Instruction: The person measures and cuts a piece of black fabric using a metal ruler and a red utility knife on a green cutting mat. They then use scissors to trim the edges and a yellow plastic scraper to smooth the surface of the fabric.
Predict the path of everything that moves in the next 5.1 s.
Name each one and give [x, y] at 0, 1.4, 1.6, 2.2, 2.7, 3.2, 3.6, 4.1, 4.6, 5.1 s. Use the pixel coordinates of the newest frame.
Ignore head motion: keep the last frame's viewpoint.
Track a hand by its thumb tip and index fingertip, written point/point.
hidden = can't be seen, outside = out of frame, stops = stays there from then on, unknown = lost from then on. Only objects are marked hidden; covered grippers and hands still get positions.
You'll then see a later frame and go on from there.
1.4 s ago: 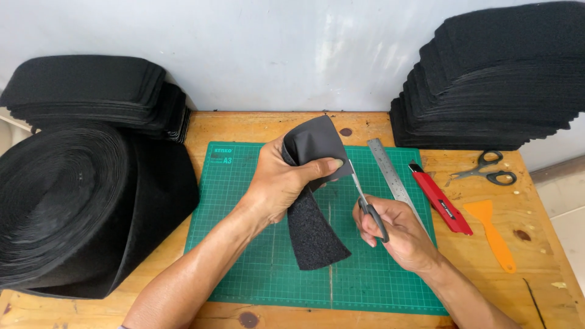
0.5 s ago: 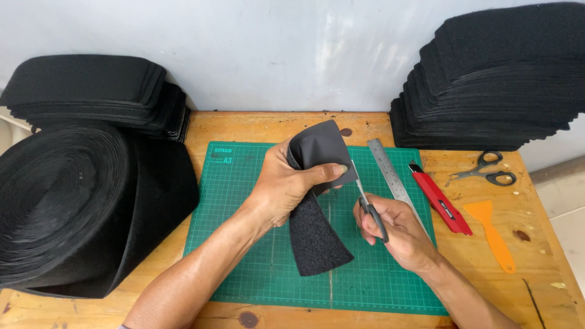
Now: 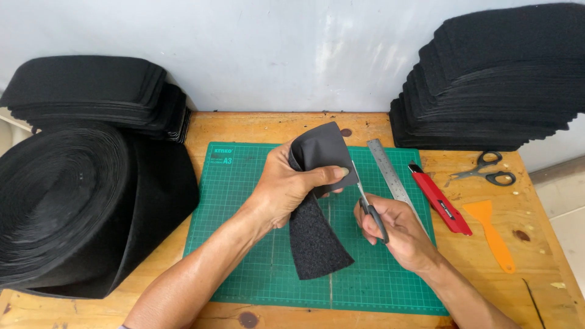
black fabric strip: [321, 156] [340, 176] [338, 169] [328, 160] [341, 190] [338, 188] [329, 184] [329, 187] [333, 192] [335, 194]
black-handled scissors: [366, 201] [388, 183] [391, 182] [383, 186] [393, 185] [386, 186] [369, 201] stops
left hand: [344, 171]/[330, 160] [365, 195]/[353, 177] [347, 186]/[337, 175] [339, 171]/[316, 144] [334, 164]/[330, 157] [342, 176]/[338, 151] [335, 167]/[329, 141] [336, 168]/[333, 142] [339, 174]/[337, 148] [342, 178]/[340, 151]
right hand: [364, 219]/[366, 232] [368, 202]/[374, 199] [371, 202]/[377, 199] [387, 207]/[375, 214] [369, 208]/[382, 192] [388, 207]/[374, 212] [369, 222]/[359, 229] [362, 218]/[368, 235] [369, 221]/[369, 233] [368, 220]/[369, 236]

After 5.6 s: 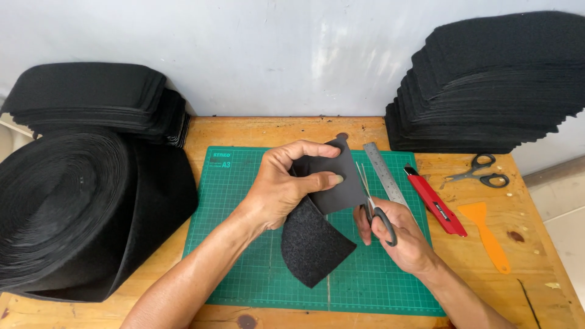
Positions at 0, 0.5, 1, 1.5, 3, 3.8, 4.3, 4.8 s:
black fabric strip: [333, 196] [335, 198] [332, 194] [333, 194] [335, 203] [338, 205] [339, 206] [338, 211]
left hand: [339, 179]/[335, 154] [340, 181]/[338, 155] [336, 176]/[335, 153] [338, 175]/[336, 153] [342, 181]/[340, 162] [343, 181]/[342, 167] stops
right hand: [374, 219]/[365, 236] [367, 223]/[371, 236] [365, 223]/[365, 235] [370, 219]/[371, 235] [372, 218]/[366, 226] [361, 226]/[360, 230] stops

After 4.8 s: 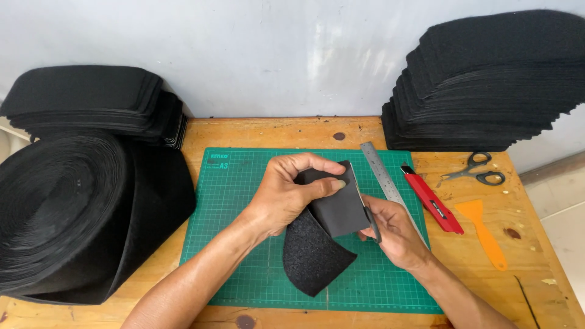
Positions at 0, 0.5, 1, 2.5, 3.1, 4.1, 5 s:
black fabric strip: [335, 209] [336, 211] [336, 211] [337, 209] [330, 204] [331, 211] [289, 210]
black-handled scissors: [365, 206] [364, 205] [365, 202] [366, 202] [361, 206] [395, 181] [353, 211]
left hand: [340, 184]/[340, 167] [341, 185]/[342, 167] [342, 185]/[342, 167] [342, 184]/[341, 165] [336, 181]/[336, 162] [343, 187]/[348, 173] [318, 188]/[313, 177]
right hand: [355, 224]/[359, 233] [355, 222]/[364, 234] [357, 219]/[360, 231] [358, 220]/[363, 232] [356, 220]/[361, 237] [374, 197]/[380, 196] [352, 233]/[351, 235]

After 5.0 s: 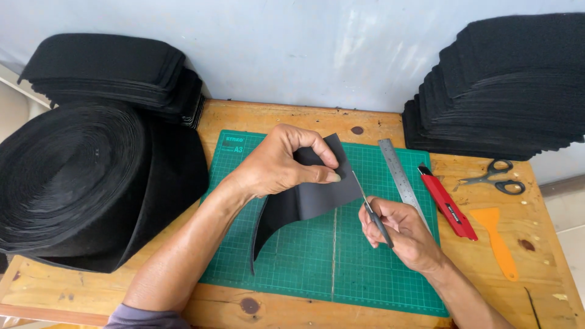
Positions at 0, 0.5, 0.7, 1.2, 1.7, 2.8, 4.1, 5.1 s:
black fabric strip: [306, 198] [305, 199] [307, 202] [306, 199] [305, 197] [302, 188] [366, 195] [326, 133]
black-handled scissors: [368, 206] [372, 205] [368, 207] [368, 209] [372, 205] [375, 203] [430, 172] [386, 191]
left hand: [338, 179]/[334, 167] [338, 180]/[334, 170] [340, 181]/[336, 173] [338, 179]/[333, 169] [337, 177]/[332, 166] [331, 162]/[329, 146] [363, 207]/[369, 193] [337, 145]/[330, 121]
right hand: [366, 227]/[364, 230] [369, 226]/[376, 237] [366, 227]/[368, 235] [368, 230]/[370, 238] [372, 226]/[368, 232] [375, 220]/[377, 233] [406, 187]/[428, 177] [386, 209]/[374, 215]

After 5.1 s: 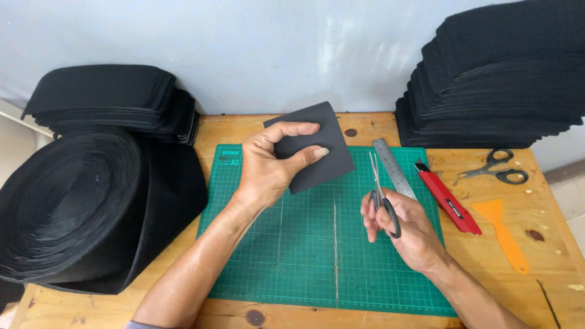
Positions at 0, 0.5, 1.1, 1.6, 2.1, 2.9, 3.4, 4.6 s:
black fabric strip: [313, 141] [306, 139] [315, 145] [317, 148] [325, 153] [353, 154] [357, 184] [320, 145]
black-handled scissors: [379, 193] [374, 201] [373, 203] [378, 200] [391, 191] [449, 163] [434, 168] [383, 199]
left hand: [324, 151]/[315, 129] [329, 161]/[318, 127] [334, 165]/[325, 133] [336, 167]/[326, 134] [342, 174]/[335, 140] [365, 210]/[367, 168] [366, 212]/[370, 170] [335, 171]/[326, 127]
right hand: [379, 211]/[370, 218] [373, 221]/[365, 228] [368, 221]/[371, 230] [373, 219]/[373, 228] [381, 212]/[379, 222] [419, 179]/[433, 164] [404, 185]/[423, 167] [381, 224]/[376, 222]

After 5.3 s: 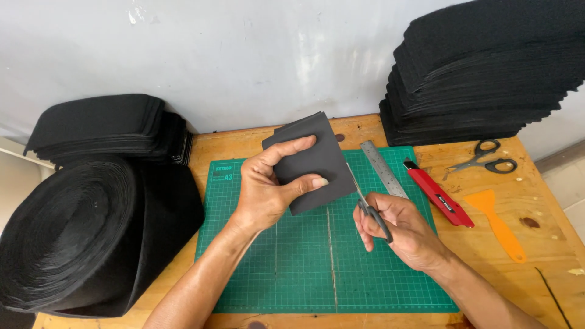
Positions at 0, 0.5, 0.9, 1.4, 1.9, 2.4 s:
black fabric strip: [311, 161] [310, 159] [314, 163] [316, 163] [320, 168] [335, 184]
black-handled scissors: [365, 202] [366, 204] [366, 203] [368, 202] [365, 201] [384, 185]
left hand: [323, 183]/[311, 142] [322, 183]/[310, 141] [326, 186]/[315, 145] [327, 187]/[317, 146] [331, 190]/[321, 149] [351, 210]/[349, 172]
right hand: [365, 222]/[359, 228] [371, 225]/[361, 233] [364, 223]/[361, 230] [370, 221]/[360, 229] [361, 218]/[368, 231] [367, 208]/[381, 179]

